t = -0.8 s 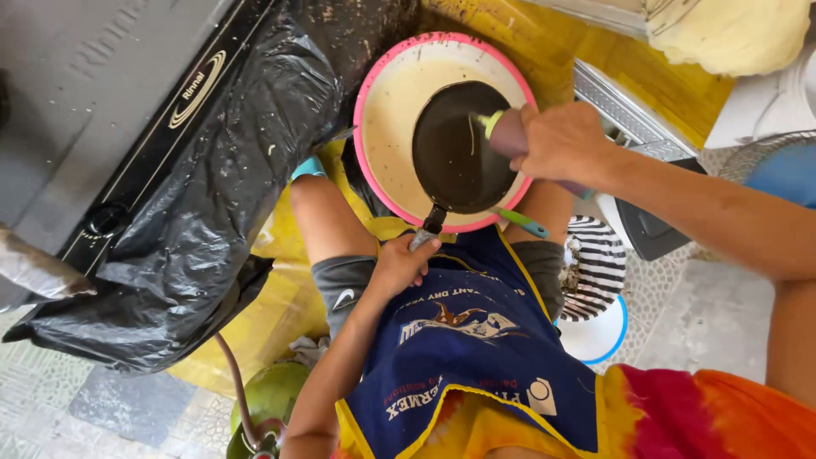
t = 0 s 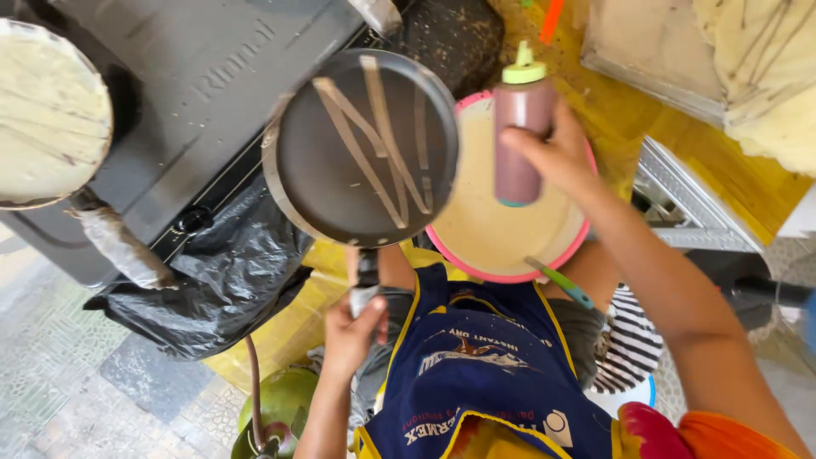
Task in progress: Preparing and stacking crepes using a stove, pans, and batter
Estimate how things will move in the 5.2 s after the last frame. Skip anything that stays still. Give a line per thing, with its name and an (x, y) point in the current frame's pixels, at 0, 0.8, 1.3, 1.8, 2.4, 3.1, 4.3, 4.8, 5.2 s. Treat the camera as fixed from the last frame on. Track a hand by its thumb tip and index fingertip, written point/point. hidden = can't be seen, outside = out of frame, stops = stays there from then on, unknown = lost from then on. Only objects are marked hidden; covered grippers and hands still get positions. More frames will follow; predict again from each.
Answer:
squeeze bottle with green cap: (522, 131) (328, 117) stops
black crepe pan with wrapped handle: (362, 149) (465, 194) (487, 173) (507, 161) (484, 143) (555, 207) (530, 200) (504, 160) (490, 168)
ladle with green handle: (556, 279) (547, 266) (629, 231) (584, 197) (598, 184) (583, 203) (553, 253) (543, 266) (557, 274)
worn crepe pan with wrapped handle: (376, 13) (376, 13) (376, 13) (376, 13) (376, 13) (376, 13) (376, 13) (376, 13) outside
left hand: (383, 299)/(381, 312) (428, 285)/(412, 305) (437, 247)/(407, 250) (458, 221)/(447, 243) (459, 249)/(463, 263) (508, 261)/(488, 274) (450, 259)/(441, 259) (456, 251)/(435, 249) (463, 245)/(453, 261)
right hand: (500, 137)/(522, 104) (563, 255)/(585, 259) (685, 259)/(679, 250) (650, 259)/(639, 228) (673, 251)/(656, 222) (632, 266)/(637, 237) (587, 280)/(589, 281) (553, 272)/(565, 251) outside

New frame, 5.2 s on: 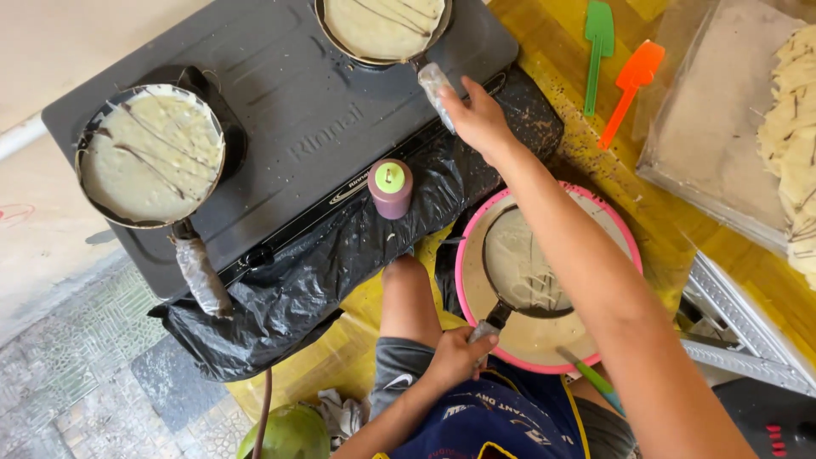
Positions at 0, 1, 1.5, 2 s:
black crepe pan with wrapped handle: (533, 261) (388, 0) stops
worn crepe pan with wrapped handle: (383, 20) outside outside outside
left hand: (495, 329)/(482, 343) (439, 115)/(472, 113) (631, 320)/(644, 340) unknown
right hand: (452, 96)/(458, 97) (802, 319)/(780, 291) outside (810, 266)/outside

